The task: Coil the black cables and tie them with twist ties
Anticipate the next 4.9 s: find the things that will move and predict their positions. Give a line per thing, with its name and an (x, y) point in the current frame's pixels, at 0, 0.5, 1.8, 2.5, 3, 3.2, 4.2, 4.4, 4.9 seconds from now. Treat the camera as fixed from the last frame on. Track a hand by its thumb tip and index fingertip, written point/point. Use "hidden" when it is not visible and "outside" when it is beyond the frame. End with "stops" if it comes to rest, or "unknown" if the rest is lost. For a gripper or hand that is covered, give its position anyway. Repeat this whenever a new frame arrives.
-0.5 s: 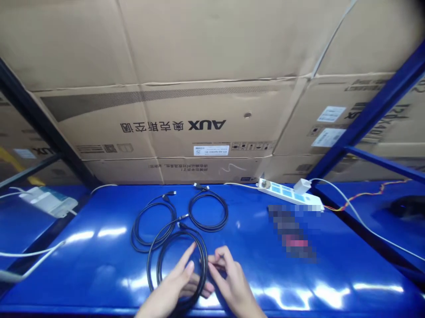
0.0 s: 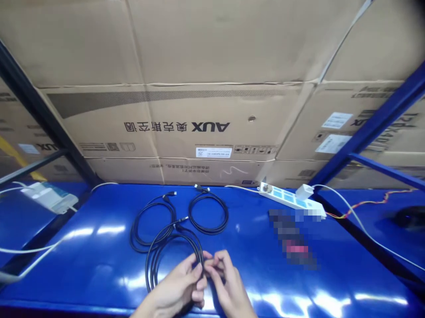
left hand: (204, 264)/(211, 259) (206, 265)/(206, 247) (207, 266)/(207, 254) (205, 259)/(204, 273) (203, 260)/(199, 269) (203, 259)/(200, 270) (206, 259)/(203, 275) stops
right hand: (208, 264)/(211, 268) (205, 264)/(207, 256) (205, 271)/(203, 270) (206, 271)/(204, 258) (205, 268)/(201, 265) (205, 267)/(201, 269) (206, 269)/(205, 281) (202, 273)/(205, 273) (206, 277)/(207, 279)

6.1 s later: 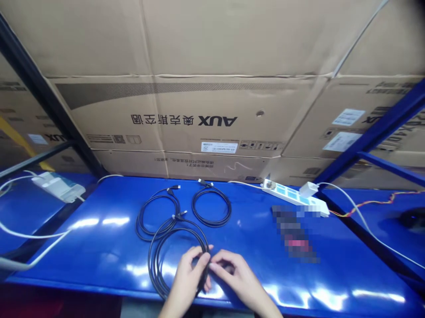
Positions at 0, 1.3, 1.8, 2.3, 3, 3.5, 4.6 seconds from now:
left hand: (211, 251)/(214, 249) (211, 254)/(215, 248) (208, 250)/(213, 248) (208, 249)/(213, 244) (209, 249)/(213, 245) (209, 249)/(213, 244) (211, 266)/(220, 265)

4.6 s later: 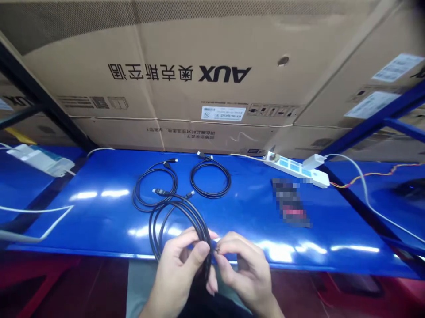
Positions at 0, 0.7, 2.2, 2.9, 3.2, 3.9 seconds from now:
large coiled black cable: (179, 234) (184, 237) (181, 241) (184, 243) (186, 243) (178, 239)
black twist tie: (215, 251) (222, 259) (216, 267) (219, 267) (219, 262) (217, 262)
left hand: (212, 240)/(220, 236) (219, 245)/(228, 238) (213, 246)/(219, 253) (216, 249)/(224, 256) (217, 251)/(225, 251) (212, 255)/(224, 259)
right hand: (214, 252)/(214, 259) (227, 256)/(223, 250) (219, 273)/(217, 267) (219, 267)/(216, 267) (219, 260)/(218, 261) (215, 258)/(210, 257)

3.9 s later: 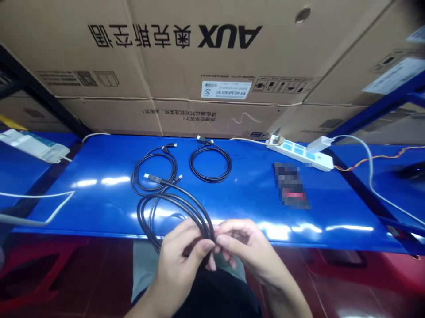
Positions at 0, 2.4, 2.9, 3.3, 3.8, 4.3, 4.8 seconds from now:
large coiled black cable: (176, 221) hidden hidden hidden (200, 201) (194, 210) (192, 203)
black twist tie: (216, 242) hidden hidden hidden hidden hidden (221, 207)
right hand: (215, 238)/(209, 237) (191, 216)/(193, 218) unknown

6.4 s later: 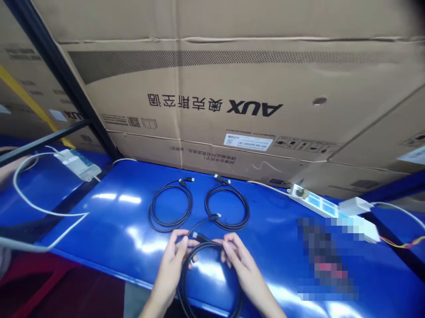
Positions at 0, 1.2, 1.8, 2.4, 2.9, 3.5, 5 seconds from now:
large coiled black cable: (210, 274) (196, 236) (200, 235) (194, 235) (203, 230) (196, 251) (171, 250)
black twist tie: hidden hidden hidden hidden (182, 262) (207, 264) (204, 252)
left hand: (188, 233)/(189, 233) (198, 261)/(209, 271) (204, 259)/(212, 270) (206, 250)/(217, 279) (196, 238)/(210, 250) (189, 253)/(215, 246) (203, 244)/(205, 236)
right hand: (224, 239)/(223, 246) (211, 245)/(210, 251) (212, 246)/(212, 258) (213, 247)/(213, 258) (219, 253)/(217, 251) (222, 260)/(221, 257) (206, 252)/(208, 265)

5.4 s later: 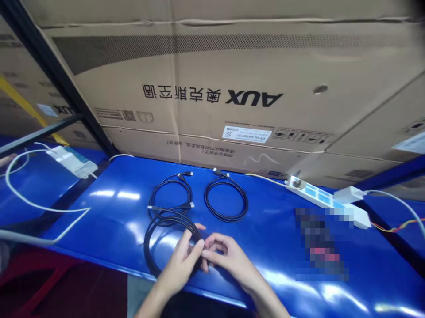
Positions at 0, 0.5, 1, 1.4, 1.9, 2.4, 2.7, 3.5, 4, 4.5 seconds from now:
large coiled black cable: (173, 245) (182, 246) (180, 245) (180, 245) (176, 243) (179, 246) (182, 245) (193, 242) (158, 227) (168, 198)
small coiled black cable: (226, 199) (226, 199) (226, 199) (226, 199) (226, 199) (226, 199) (226, 199) (226, 199) (229, 208) (222, 221)
black twist tie: (202, 252) (213, 255) (211, 253) (210, 250) (210, 250) (212, 256) (214, 253) hidden hidden hidden
left hand: (203, 239)/(205, 229) (211, 253)/(213, 237) (210, 255)/(209, 225) (210, 251)/(206, 224) (206, 242)/(205, 218) (208, 251)/(210, 225) (213, 253)/(214, 228) (210, 295)/(202, 266) (156, 251)/(160, 251) (188, 214)/(189, 199)
right hand: (201, 250)/(205, 250) (211, 262)/(217, 260) (205, 257)/(211, 253) (210, 250)/(208, 229) (214, 253)/(207, 251) (206, 261)/(206, 262) (214, 254)/(207, 256) (240, 229)/(234, 220) (234, 234)/(227, 228) (239, 242)/(227, 234)

